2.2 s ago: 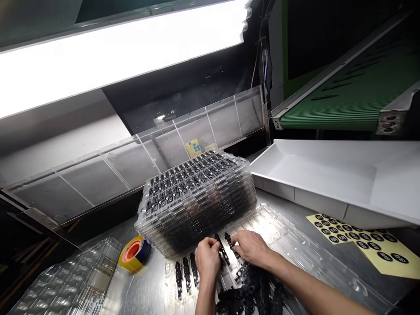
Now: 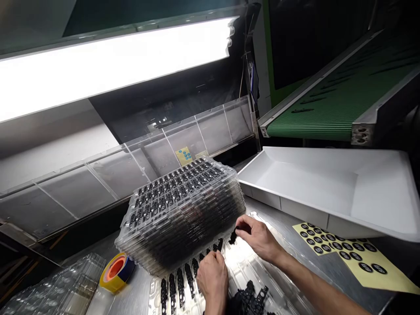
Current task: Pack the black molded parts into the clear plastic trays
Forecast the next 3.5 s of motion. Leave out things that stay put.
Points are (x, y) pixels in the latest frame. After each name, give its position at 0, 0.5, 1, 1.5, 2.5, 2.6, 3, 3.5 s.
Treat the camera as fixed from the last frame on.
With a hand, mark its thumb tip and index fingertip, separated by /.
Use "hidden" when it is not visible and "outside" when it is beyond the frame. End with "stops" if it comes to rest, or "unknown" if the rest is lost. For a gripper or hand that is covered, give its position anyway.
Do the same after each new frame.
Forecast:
black molded part: (220, 247) (227, 248) (229, 250) (228, 254) stops
black molded part: (234, 234) (232, 242) (234, 242) (236, 249) stops
black molded part: hidden hidden hidden (251, 290) (241, 243) (240, 242) (245, 242) (250, 242)
left hand: (216, 251)/(222, 263) (226, 252)/(226, 263) (226, 250)/(225, 248) (234, 310)/(236, 295) unknown
right hand: (238, 229)/(237, 231) (242, 249)/(239, 256) (242, 253)/(235, 255) (257, 296)/(254, 293) (237, 243)/(230, 232) (240, 243)/(233, 235) (232, 273)/(228, 270) (242, 230)/(246, 228)

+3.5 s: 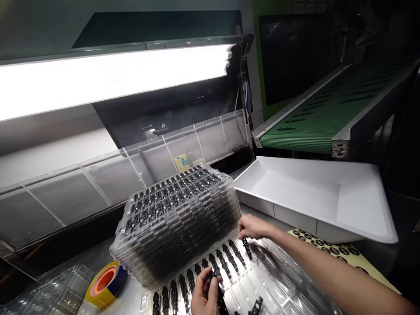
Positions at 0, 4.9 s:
left hand: (215, 273)/(209, 269) outside
right hand: (238, 235)/(242, 233) outside

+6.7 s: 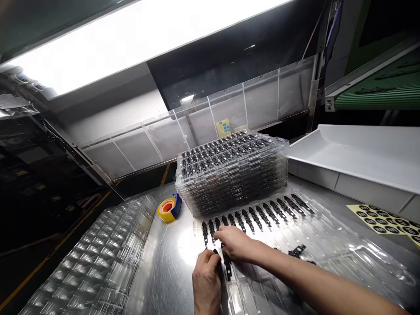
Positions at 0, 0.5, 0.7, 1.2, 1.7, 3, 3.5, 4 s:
small bunch of black molded parts: hidden (290, 272) (286, 270) (229, 262) (215, 273) (239, 262) (225, 274) (241, 275)
black molded part: hidden hidden (293, 257) (264, 237) (230, 251) stops
black molded part: hidden hidden hidden hidden hidden (247, 257) (254, 237) (247, 250)
left hand: (212, 265)/(222, 263) (214, 263)/(220, 255) (268, 280)/(267, 260) (226, 266)/(222, 266) (209, 275)/(205, 277) (244, 271)/(241, 273) (235, 269)/(231, 283) (249, 275)/(241, 281)
right hand: (225, 250)/(217, 245) (268, 247)/(259, 248) (303, 259)/(291, 254) (273, 238)/(264, 242) (238, 261)/(233, 268) (249, 262)/(246, 258) (254, 237)/(253, 239) (253, 258)/(246, 256)

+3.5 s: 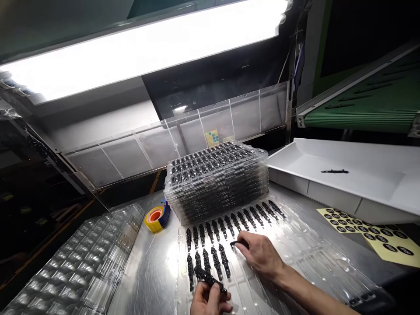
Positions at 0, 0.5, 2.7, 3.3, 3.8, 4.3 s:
small bunch of black molded parts: (209, 279) (225, 280) hidden hidden hidden hidden
black molded part: (238, 242) (232, 255) hidden hidden hidden hidden
large bunch of black molded parts: hidden hidden hidden hidden outside (398, 64)
left hand: (220, 274)/(216, 290) (232, 279)/(226, 287) unknown
right hand: (238, 242)/(238, 244) (237, 263)/(231, 261) outside outside outside (403, 59)/(406, 61)

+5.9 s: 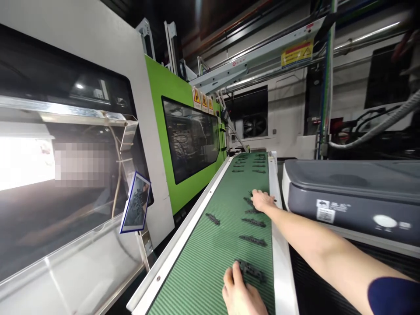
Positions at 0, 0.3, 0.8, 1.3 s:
large bunch of black molded parts: (249, 270) (254, 275) (230, 290) (234, 290)
left hand: (241, 290)/(235, 266) (246, 287)/(239, 263) (227, 288)/(218, 280) (239, 279)/(228, 277)
right hand: (252, 201)/(255, 197) (248, 216)/(250, 212) (231, 298)/(233, 294) (264, 269)/(265, 261)

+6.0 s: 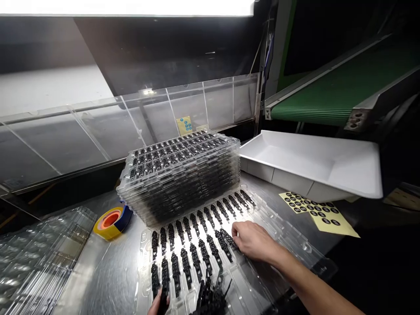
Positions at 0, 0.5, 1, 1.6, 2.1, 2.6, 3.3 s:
black molded part: hidden hidden (238, 262) (247, 255) (240, 236) stops
black molded part: hidden hidden (238, 253) (246, 222) (247, 225) (248, 231) (247, 230)
black molded part: hidden hidden hidden (278, 227) (281, 224) (284, 222) (254, 221)
right hand: (239, 237)/(236, 240) (243, 235)/(238, 241) (242, 256)/(233, 250) (243, 210)/(250, 216) (247, 226)/(242, 220) (248, 227)/(244, 226) (257, 222)/(256, 218)

